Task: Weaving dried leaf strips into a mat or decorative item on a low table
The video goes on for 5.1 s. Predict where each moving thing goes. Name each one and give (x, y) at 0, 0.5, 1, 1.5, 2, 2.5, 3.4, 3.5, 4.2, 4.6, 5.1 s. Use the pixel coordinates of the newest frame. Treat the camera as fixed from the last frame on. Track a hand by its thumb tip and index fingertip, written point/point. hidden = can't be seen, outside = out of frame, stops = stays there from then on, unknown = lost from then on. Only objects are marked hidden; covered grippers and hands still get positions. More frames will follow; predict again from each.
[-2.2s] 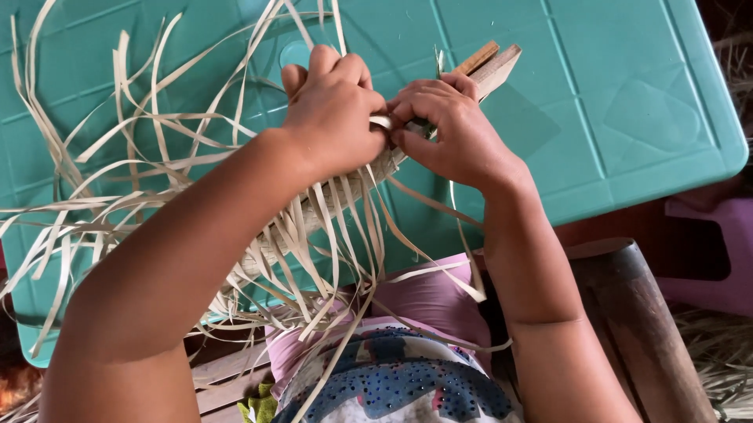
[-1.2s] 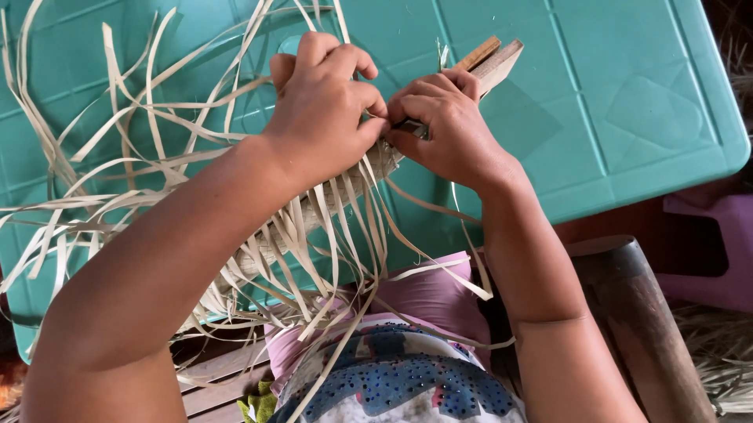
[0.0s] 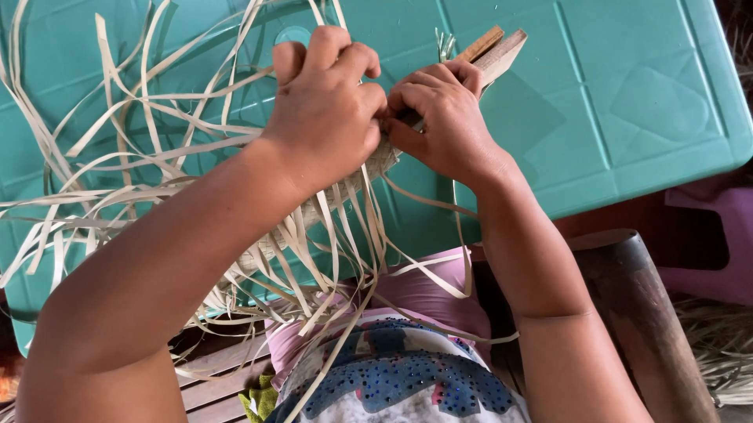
woven leaf-strip piece clamped between wooden sticks: (305, 209) (316, 224) (292, 212) (289, 215) (275, 214) (280, 215) (276, 218) stops
left hand: (362, 116)/(364, 115) (358, 130)/(362, 132) (365, 119)/(318, 130) (360, 136)/(313, 124) (230, 95)/(257, 102) (367, 123)/(322, 117) (371, 109)/(321, 123) (369, 112)/(320, 124) (356, 123)/(323, 117) (359, 125)/(323, 117) (367, 127)/(334, 128)
right hand: (385, 120)/(399, 122) (387, 120)/(395, 119) (390, 118)/(393, 120) (387, 119)/(386, 121) (395, 122)/(392, 118) (389, 123)/(391, 118) (388, 144)/(388, 114) (388, 180)/(384, 128) (377, 136)/(380, 153) (380, 147)/(382, 154) (374, 105)/(382, 101)

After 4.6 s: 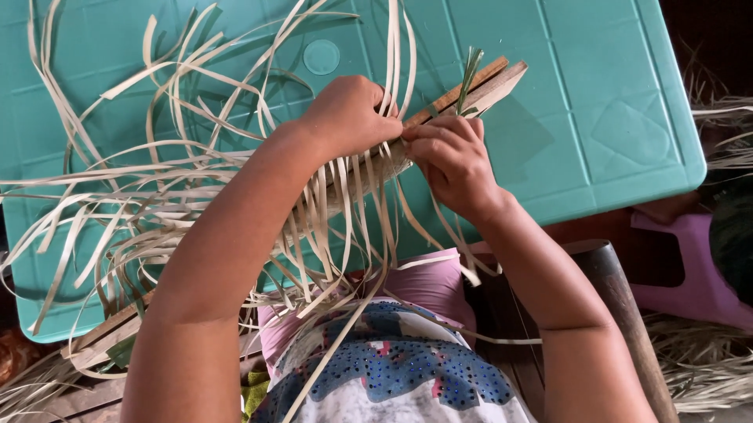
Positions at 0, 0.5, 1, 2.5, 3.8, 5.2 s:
left hand: (385, 129)/(358, 118) (393, 130)/(365, 128) (396, 130)/(365, 130) (374, 122)/(361, 133) (374, 118)/(357, 126) (377, 125)/(368, 131)
right hand: (410, 147)/(409, 153) (403, 111)/(411, 108) (518, 46)/(500, 48) (404, 120)/(405, 123) (363, 199)/(358, 212) (401, 103)/(397, 110)

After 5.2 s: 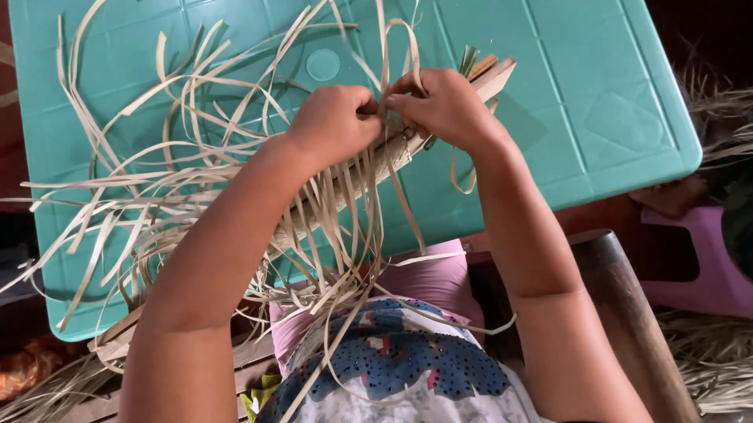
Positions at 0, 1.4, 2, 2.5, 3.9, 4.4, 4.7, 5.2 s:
woven leaf-strip piece clamped between wooden sticks: (306, 204) (310, 204) (309, 202) (308, 201) (308, 205) (321, 197) stops
left hand: (375, 123)/(367, 129) (382, 117)/(364, 129) (383, 118)/(363, 131) (388, 121)/(384, 128) (387, 113)/(378, 83) (415, 86)/(386, 104) (400, 97)/(400, 98) (252, 91)/(245, 123)
right hand: (396, 100)/(392, 107) (407, 153)/(417, 157) (442, 11)/(471, 12) (397, 112)/(408, 117) (400, 118)/(402, 116) (402, 116)/(412, 117) (400, 116)/(407, 119) (400, 112)/(401, 120)

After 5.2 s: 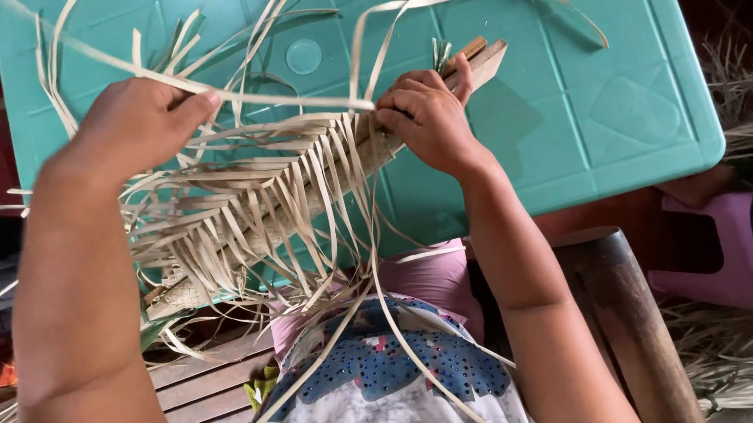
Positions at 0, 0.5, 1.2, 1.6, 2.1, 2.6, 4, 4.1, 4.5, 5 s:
left hand: (212, 95)/(210, 129) (386, 94)/(360, 90) (364, 110)/(357, 113) (365, 105)/(357, 109) (368, 106)/(358, 108) (370, 105)/(361, 108) (376, 113)/(339, 81) (372, 128)/(349, 120) (357, 122)/(340, 118) (367, 119)/(350, 123)

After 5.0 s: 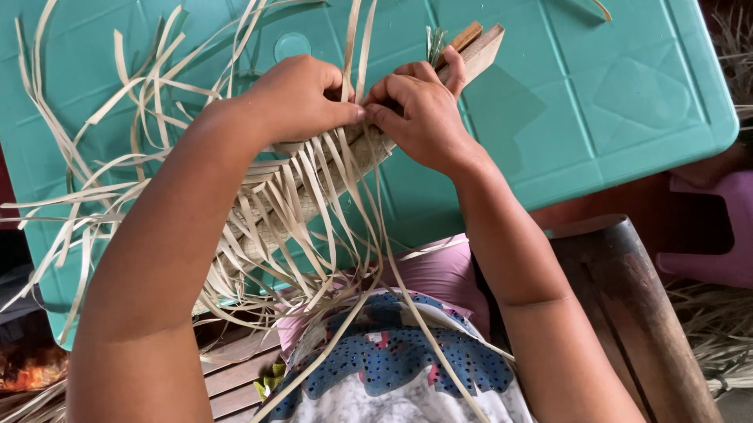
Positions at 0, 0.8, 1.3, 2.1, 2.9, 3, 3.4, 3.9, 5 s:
woven leaf-strip piece clamped between wooden sticks: (292, 202) (291, 204) (288, 207) (287, 208) (281, 207) (279, 209) (277, 216) (283, 214) (275, 215)
left hand: (357, 114)/(340, 119) (352, 109)/(326, 107) (350, 113)/(328, 117) (339, 113)/(326, 120) (360, 115)/(351, 118) (359, 115)/(356, 119) (339, 113)/(339, 110) (329, 112)/(332, 121) (309, 109)/(304, 117)
right hand: (366, 107)/(376, 111) (378, 133)/(380, 104) (367, 114)/(372, 111) (369, 110)/(371, 102) outside (407, 51)/(410, 54) (360, 115)/(369, 108) (358, 116)/(370, 111) (335, 117)/(343, 114)

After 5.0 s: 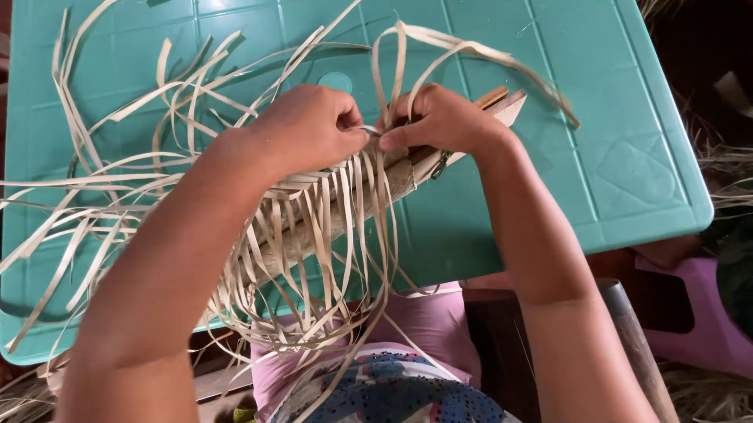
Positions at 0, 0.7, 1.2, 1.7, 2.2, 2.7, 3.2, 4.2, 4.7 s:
left hand: (360, 134)/(352, 141) (360, 138)/(340, 145) (382, 140)/(364, 136) (370, 132)/(372, 139) (371, 131)/(369, 140) (378, 132)/(374, 136) (399, 144)/(377, 151) (389, 138)/(387, 148) (376, 135)/(383, 141)
right hand: (380, 145)/(385, 144) (378, 147)/(391, 148) (409, 153)/(392, 135) (397, 132)/(396, 127) (399, 141)/(386, 130) (407, 135)/(391, 120) (415, 149)/(397, 85) (413, 114)/(408, 81) (435, 97)/(448, 120)

